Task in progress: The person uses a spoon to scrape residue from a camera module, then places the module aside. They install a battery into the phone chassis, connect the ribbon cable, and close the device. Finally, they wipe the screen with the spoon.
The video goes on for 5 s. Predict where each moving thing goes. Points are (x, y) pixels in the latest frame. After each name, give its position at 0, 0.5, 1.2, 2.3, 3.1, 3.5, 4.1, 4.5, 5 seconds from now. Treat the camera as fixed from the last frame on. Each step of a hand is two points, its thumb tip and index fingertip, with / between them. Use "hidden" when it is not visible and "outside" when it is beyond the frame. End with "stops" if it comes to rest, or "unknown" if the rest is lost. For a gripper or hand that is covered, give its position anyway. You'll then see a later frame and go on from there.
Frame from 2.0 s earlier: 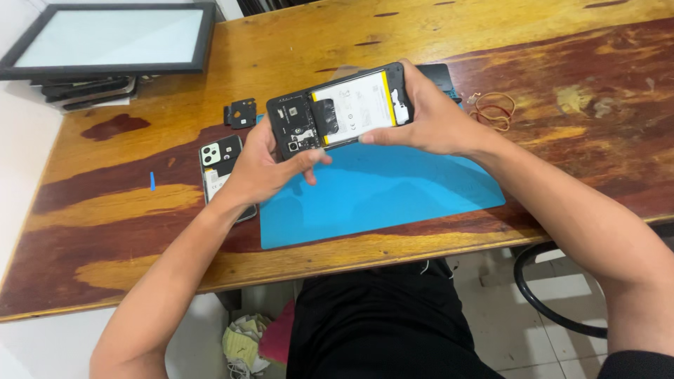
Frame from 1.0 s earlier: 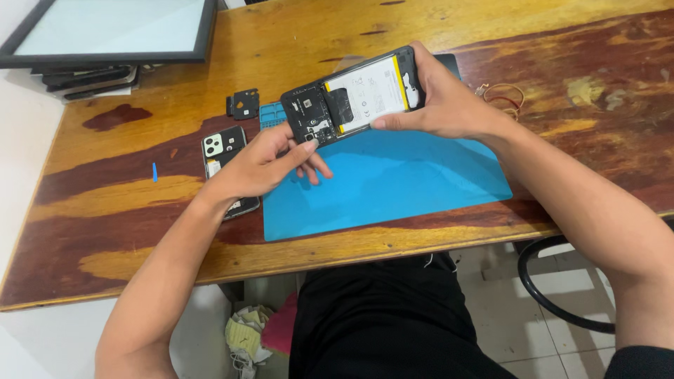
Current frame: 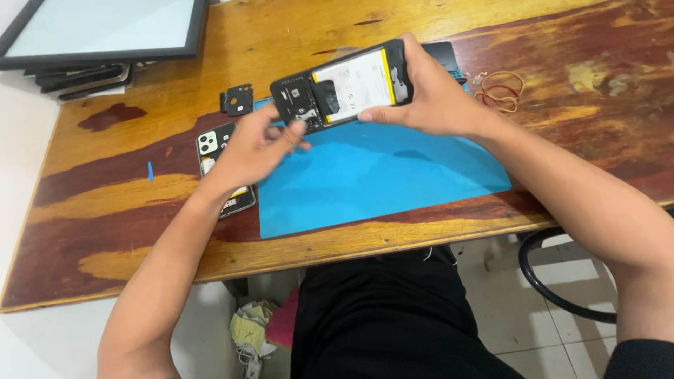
black smartphone with exposed battery: (340, 87) (342, 97) (332, 119) (339, 147) (335, 98) (333, 93) (351, 93) (356, 95) (347, 136)
left hand: (299, 119)/(305, 124) (275, 90)/(298, 107) (274, 91)/(289, 119) (283, 100)/(313, 126) (258, 85)/(294, 95) (294, 102)/(305, 96) (304, 114)/(322, 110) (307, 115)/(327, 112) (314, 118)/(322, 138)
right hand: (361, 119)/(370, 54) (396, 40)/(376, 72) (380, 69)/(370, 95) (348, 126)/(370, 143) (390, 54)/(366, 76) (385, 55)/(375, 75) (401, 43)/(383, 63) (416, 29)/(392, 63) (388, 65)/(368, 96)

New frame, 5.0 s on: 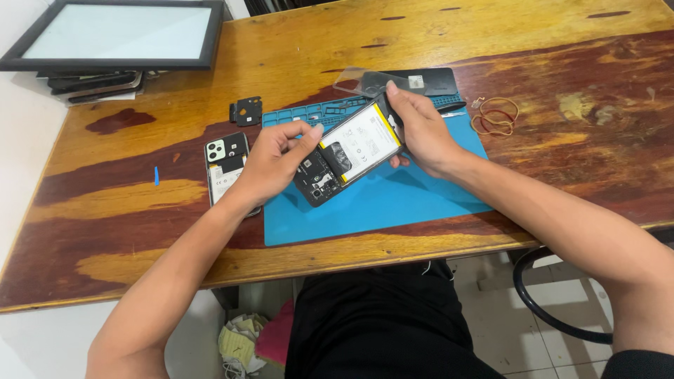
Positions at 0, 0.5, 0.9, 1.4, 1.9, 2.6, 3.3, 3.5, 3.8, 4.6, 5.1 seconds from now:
black smartphone with exposed battery: (349, 151) (349, 154) (344, 171) (348, 128) (342, 128) (326, 173) (345, 190) (346, 189) (349, 189) stops
black spoon-like brush: (434, 109) (434, 109) (434, 109) (434, 109) (434, 109) (434, 109) (434, 109) (434, 109) (412, 115) (342, 168) (341, 167)
left hand: (318, 132)/(325, 151) (322, 136)/(332, 152) (332, 146)/(323, 170) (294, 113)/(308, 108) (294, 111)/(300, 94) (320, 167)/(318, 168) (342, 188)/(329, 165) (343, 189)/(329, 168) (342, 205)/(335, 163) (300, 225)/(311, 171) (305, 226)/(306, 174)
right hand: (391, 86)/(371, 114) (388, 93)/(370, 123) (373, 111)/(365, 136) (393, 81)/(371, 103) (360, 123)/(378, 117) (366, 181)/(366, 169) (345, 211)/(339, 161) (349, 202)/(343, 158) (423, 117)/(426, 97) (372, 172)/(347, 166) (379, 175)/(346, 165)

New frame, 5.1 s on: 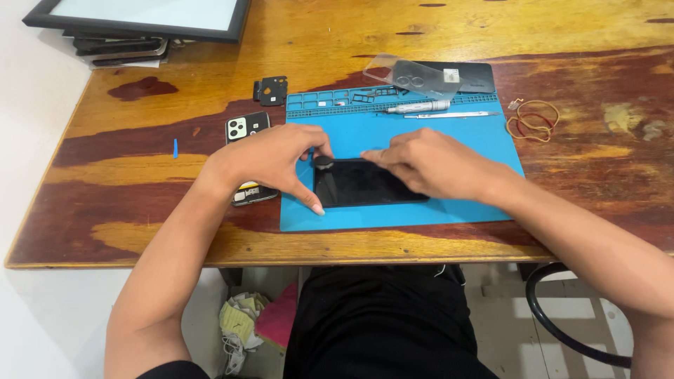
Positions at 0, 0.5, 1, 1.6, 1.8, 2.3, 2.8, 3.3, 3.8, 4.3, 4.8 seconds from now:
black spoon-like brush: (369, 159) (381, 166) (381, 185) (392, 177) (386, 185) (388, 169) (390, 155) (407, 151) (417, 151) (418, 171) (426, 168)
left hand: (317, 214)/(323, 161) (317, 214)/(325, 160) (313, 213)/(326, 159) (318, 212)/(323, 160) (317, 212)/(323, 161) (317, 211)/(322, 161) (318, 212)/(322, 161) (323, 215)/(340, 151) (328, 219)/(346, 158) (318, 216)/(339, 159) (318, 217)/(339, 159)
right hand: (398, 169)/(365, 156) (394, 177)/(364, 165) (405, 187)/(364, 185) (403, 185)/(376, 177) (412, 186)/(390, 180) (406, 169)/(384, 162) (404, 163)/(375, 152) (412, 160)/(388, 152) (425, 159)/(398, 151) (428, 175)/(406, 171) (439, 171)/(418, 165)

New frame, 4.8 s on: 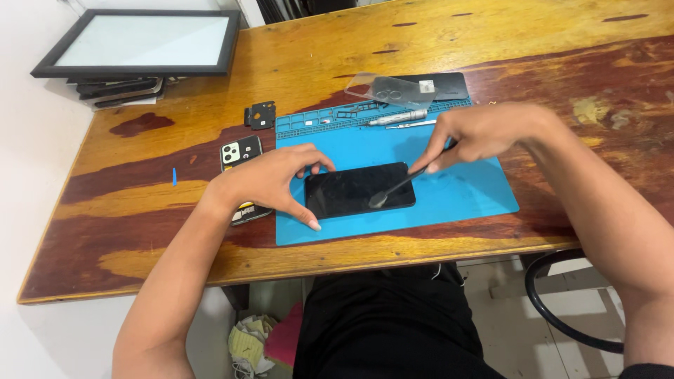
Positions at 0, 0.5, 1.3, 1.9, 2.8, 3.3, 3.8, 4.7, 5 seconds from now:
black spoon-like brush: (415, 175) (416, 159) (426, 146) (422, 168) (441, 148) (437, 141) (432, 140) (428, 169) (426, 164)
right hand: (429, 177)/(409, 173) (426, 167)/(412, 164) (436, 153)/(423, 149) (439, 170)/(418, 168) (456, 154)/(442, 153) (452, 144)/(442, 143) (446, 145)/(434, 144) (440, 175)/(422, 171) (438, 169)/(426, 166)

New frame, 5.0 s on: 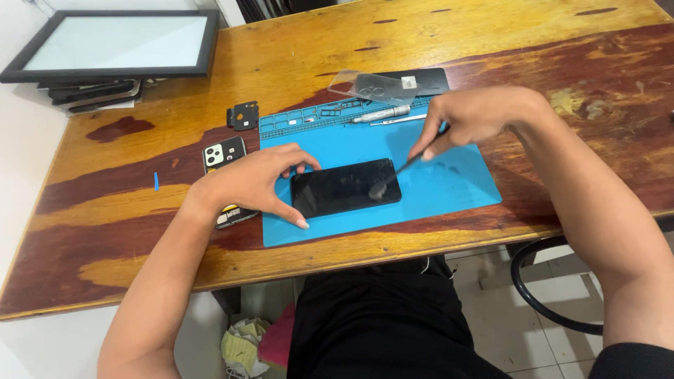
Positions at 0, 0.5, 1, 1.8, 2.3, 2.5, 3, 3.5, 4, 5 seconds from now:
black spoon-like brush: (412, 160) (406, 159) (406, 146) (391, 150) (391, 162) (391, 167) (386, 167) (384, 157) (382, 167) (368, 176)
right hand: (424, 164)/(412, 162) (419, 163)/(402, 161) (414, 151)/(398, 148) (407, 154)/(392, 149) (400, 167)/(382, 159) (400, 171)/(383, 167) (394, 171)/(372, 166) (394, 162)/(375, 155) (391, 172)/(371, 165) (380, 181)/(357, 175)

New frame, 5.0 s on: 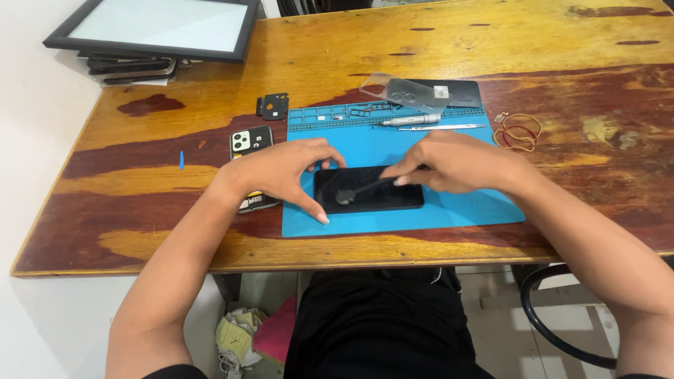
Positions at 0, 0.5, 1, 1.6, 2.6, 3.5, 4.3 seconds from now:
black spoon-like brush: (386, 180) (390, 160) (384, 161) (373, 174) (375, 174) (379, 182) (369, 181)
left hand: (322, 223)/(342, 168) (322, 225)/(342, 169) (306, 203)/(316, 162) (273, 109)/(236, 110) (296, 135)/(255, 104) (326, 168)/(323, 124) (325, 161)/(318, 155)
right hand: (398, 186)/(375, 178) (405, 168)/(387, 158) (396, 169)/(382, 159) (387, 175)/(381, 170) (382, 179)/(371, 177) (387, 190)/(374, 186) (379, 182)/(365, 175)

